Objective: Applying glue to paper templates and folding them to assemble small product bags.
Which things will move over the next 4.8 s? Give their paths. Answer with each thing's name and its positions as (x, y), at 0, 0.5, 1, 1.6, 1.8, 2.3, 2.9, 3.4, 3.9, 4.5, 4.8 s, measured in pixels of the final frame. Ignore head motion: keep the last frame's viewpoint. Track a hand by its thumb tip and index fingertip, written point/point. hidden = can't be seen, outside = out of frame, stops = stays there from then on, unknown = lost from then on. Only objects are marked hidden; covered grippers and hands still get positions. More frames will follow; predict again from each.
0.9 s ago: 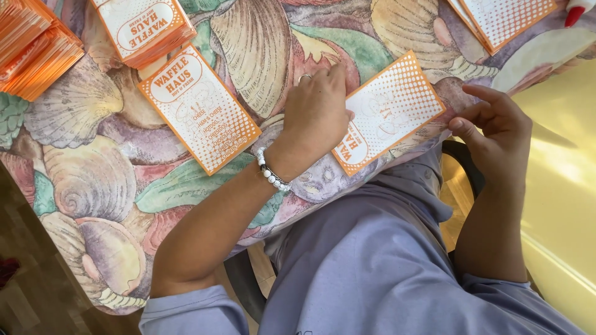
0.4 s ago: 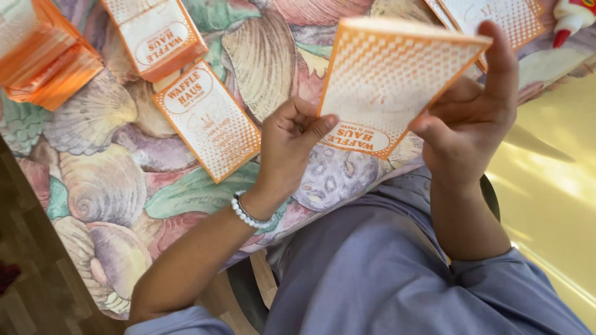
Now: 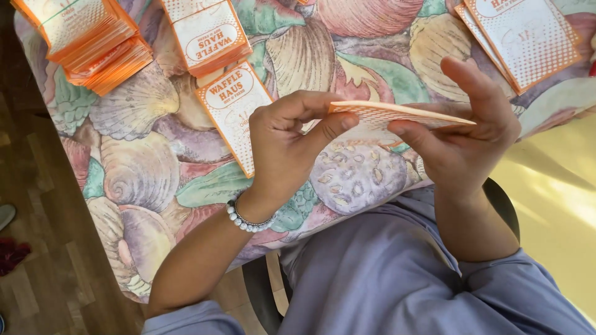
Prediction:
orange and white Waffle Haus paper bag: (384, 126) (383, 130) (383, 145) (374, 144) (372, 147) (374, 144) (385, 146) (385, 137) (380, 137) (420, 133) (416, 137)
left hand: (356, 120)/(345, 101) (356, 118)/(353, 108) (356, 114)/(351, 108) (363, 118)/(364, 110) (365, 124)/(367, 119) (363, 127)/(365, 117) (354, 129)/(353, 122) (367, 138)/(367, 130) (325, 93)/(338, 85) (364, 118)/(362, 110) (358, 117)/(356, 110)
right hand: (394, 124)/(452, 66) (416, 115)/(495, 56) (431, 109)/(499, 72) (382, 127)/(397, 84) (363, 124)/(378, 119) (382, 120)/(400, 110) (423, 110)/(461, 77) (402, 122)/(403, 124) (406, 161)/(435, 65) (488, 121)/(561, 64) (487, 116)/(576, 54)

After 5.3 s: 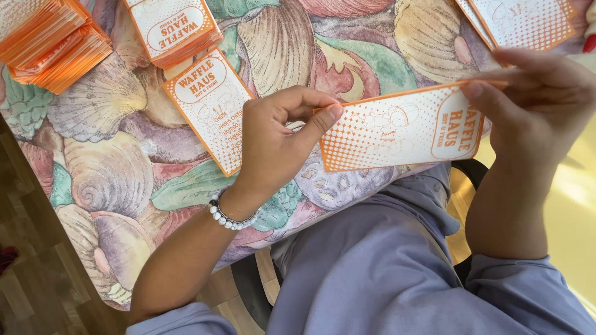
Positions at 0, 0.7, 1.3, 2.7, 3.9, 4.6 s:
orange and white Waffle Haus paper bag: (406, 128) (382, 120) (389, 115) stops
left hand: (340, 108)/(339, 108) (367, 157)/(362, 114) (348, 164)/(348, 119) (349, 166)/(349, 123) (348, 169)/(350, 122) (356, 164)/(353, 125)
right hand: (464, 81)/(497, 54) (389, 102)/(375, 98) (426, 69)/(412, 66) (439, 67)/(406, 58) (435, 76)/(413, 76) (436, 70)/(409, 69)

